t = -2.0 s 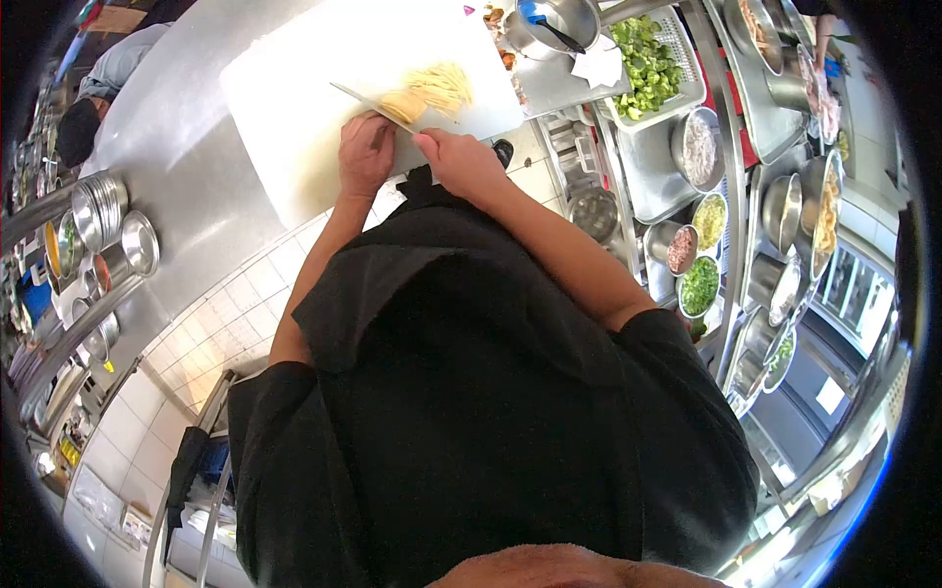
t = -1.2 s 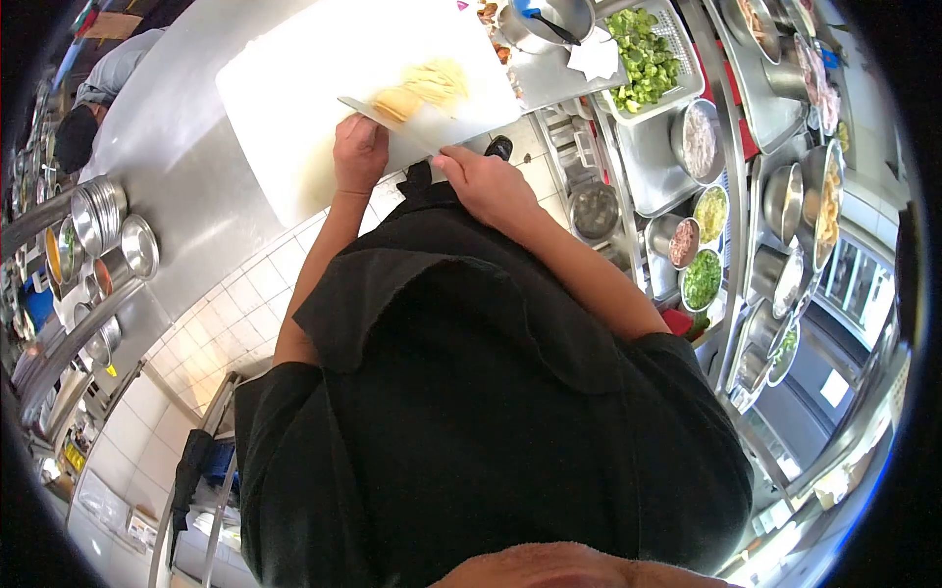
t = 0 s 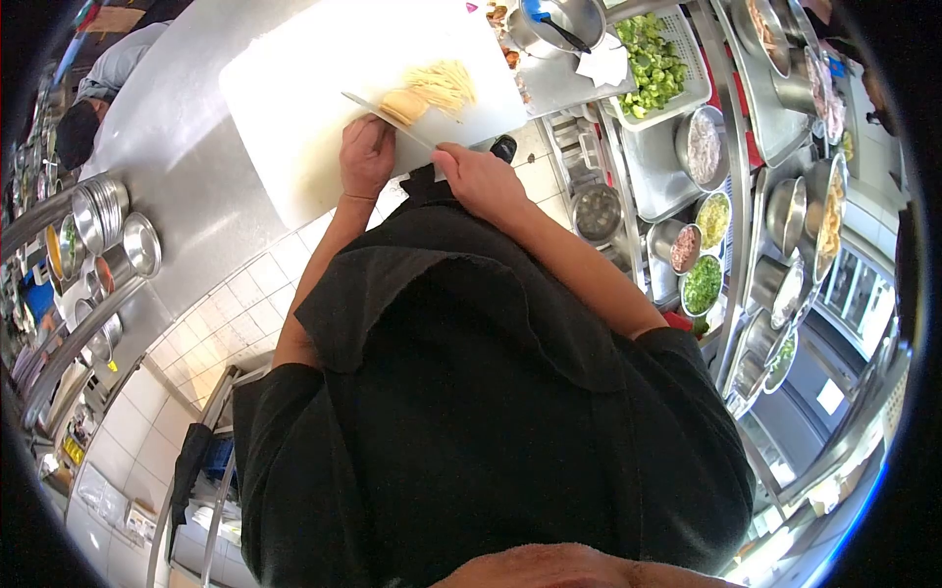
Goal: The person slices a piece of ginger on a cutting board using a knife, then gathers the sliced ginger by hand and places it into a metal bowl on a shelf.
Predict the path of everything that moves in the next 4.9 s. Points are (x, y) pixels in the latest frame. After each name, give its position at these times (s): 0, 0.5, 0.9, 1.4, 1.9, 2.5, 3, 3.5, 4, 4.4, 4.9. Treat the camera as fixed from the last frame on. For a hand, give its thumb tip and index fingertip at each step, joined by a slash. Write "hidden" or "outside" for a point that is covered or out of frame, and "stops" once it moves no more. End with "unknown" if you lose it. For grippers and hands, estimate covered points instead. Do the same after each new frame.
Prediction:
steel cleaver: (391, 121) (385, 106) (386, 107) (384, 111) (407, 134) (411, 134) (408, 132) (404, 129) (404, 124) (403, 123) (383, 111)
right hand: (437, 152)/(441, 157) (429, 131)/(434, 141) (430, 135)/(433, 145) (427, 139)/(431, 145) (459, 167)/(462, 172) (459, 170)/(462, 175) (455, 166)/(458, 171) (451, 161)/(456, 170) (454, 154)/(454, 167) (451, 156)/(453, 164) (427, 141)/(433, 149)

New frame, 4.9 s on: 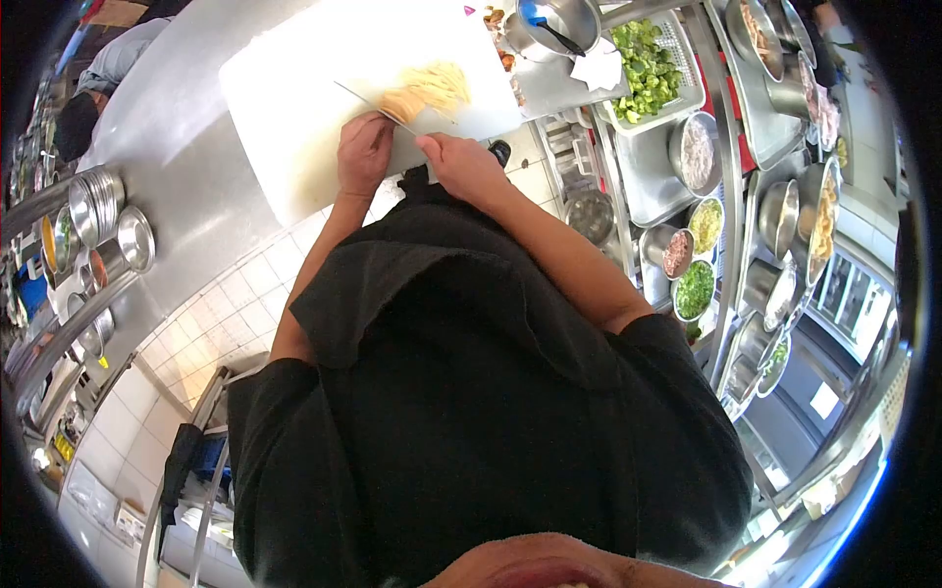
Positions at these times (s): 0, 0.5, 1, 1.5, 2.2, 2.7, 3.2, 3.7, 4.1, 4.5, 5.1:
steel cleaver: (380, 110) (389, 103) (379, 118) (501, 89) (443, 21) (440, 15) (440, 15) (440, 15) (439, 17) (464, 32) (420, 105)
small ginger end piece: hidden hidden (318, 128) (342, 90) (375, 114) (603, 93) hidden hidden hidden hidden hidden
left hand: (389, 127)/(388, 122) (396, 121)/(394, 115) (328, 138)/(326, 131) (352, 101)/(353, 92) (365, 118)/(367, 110) (591, 82)/(595, 64) (581, 105)/(582, 95) (395, 134)/(375, 113) (421, 112)/(401, 78) (417, 121)/(396, 79) (396, 131)/(394, 123)
right hand: (422, 140)/(427, 149) (426, 121)/(435, 144) (425, 145)/(430, 152) (524, 139)/(511, 162) (481, 66)/(483, 53) (624, 98)/(616, 85) unknown

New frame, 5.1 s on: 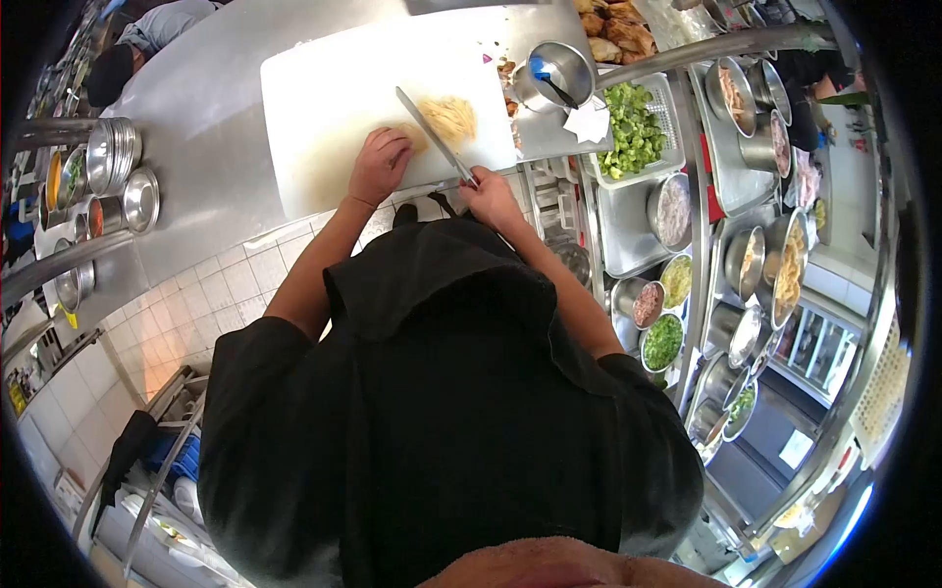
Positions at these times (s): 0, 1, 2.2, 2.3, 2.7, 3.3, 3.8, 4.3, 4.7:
steel cleaver: (433, 134) (420, 127) (399, 105) (399, 105) (403, 111) (395, 106) (405, 119) (418, 112) (411, 122)
right hand: (465, 188)/(467, 185) (452, 162)/(453, 165) (431, 144)/(436, 151) (430, 139)/(435, 147) (433, 142)/(438, 152) (428, 143)/(434, 153) (436, 151)/(439, 162) (451, 144)/(452, 159) (441, 155)/(444, 164)

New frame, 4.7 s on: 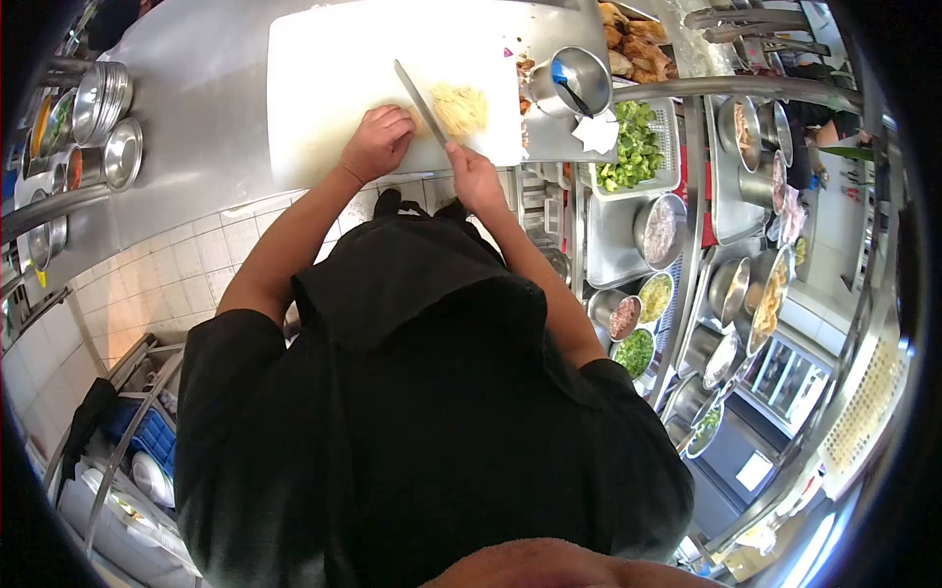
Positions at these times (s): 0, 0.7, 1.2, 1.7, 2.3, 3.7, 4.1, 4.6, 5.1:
steel cleaver: (422, 104) (404, 93) (413, 104) (408, 104) (421, 97) (400, 102) (401, 107) (413, 104) (409, 113)

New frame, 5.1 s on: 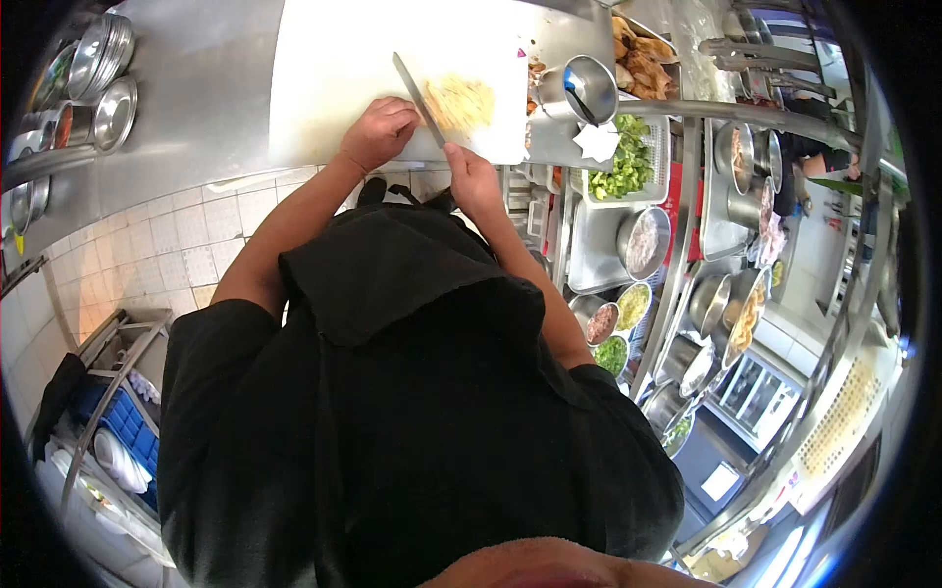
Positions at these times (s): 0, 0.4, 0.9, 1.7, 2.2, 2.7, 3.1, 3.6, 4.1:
steel cleaver: (419, 100) (417, 102) (421, 108) (415, 99) (414, 100) (407, 86) (410, 93) (410, 94) (405, 86)
right hand: (449, 145)/(445, 155) (448, 152)/(441, 154) (453, 152)/(449, 156) (449, 141)/(446, 149) (446, 143)/(443, 151) (437, 128)/(438, 140) (439, 133)/(440, 145) (440, 135)/(442, 149) (436, 124)/(438, 138)

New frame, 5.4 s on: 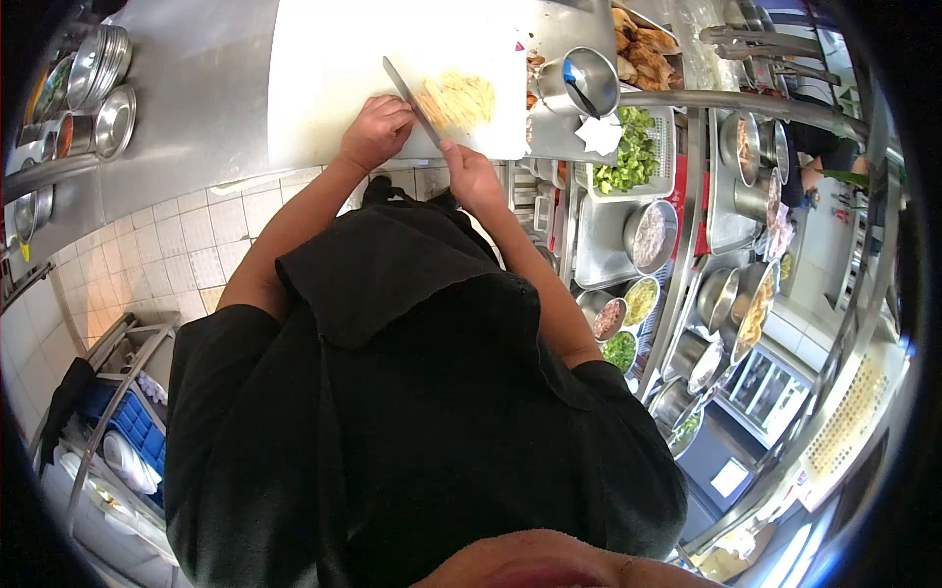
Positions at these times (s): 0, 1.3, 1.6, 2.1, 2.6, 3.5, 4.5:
steel cleaver: (414, 104) (442, 131) (454, 124) (517, 108) (473, 154) (666, 224) (552, 116)
pile of sliced ginger: (458, 100) (458, 100) (458, 100) (451, 94) (425, 89) (656, 140) (488, 67)
left hand: (409, 123)/(411, 120) (454, 111)/(443, 107) (445, 80)/(434, 78) (482, 120)/(434, 85) (466, 97)/(455, 77) (692, 174)/(699, 151) (494, 48)/(506, 37)
right hand: (444, 142)/(447, 151) (452, 167)/(476, 171) (479, 171)/(495, 167) (538, 158)/(525, 161) (481, 173)/(481, 187) (651, 244)/(641, 253) (558, 190)/(564, 166)

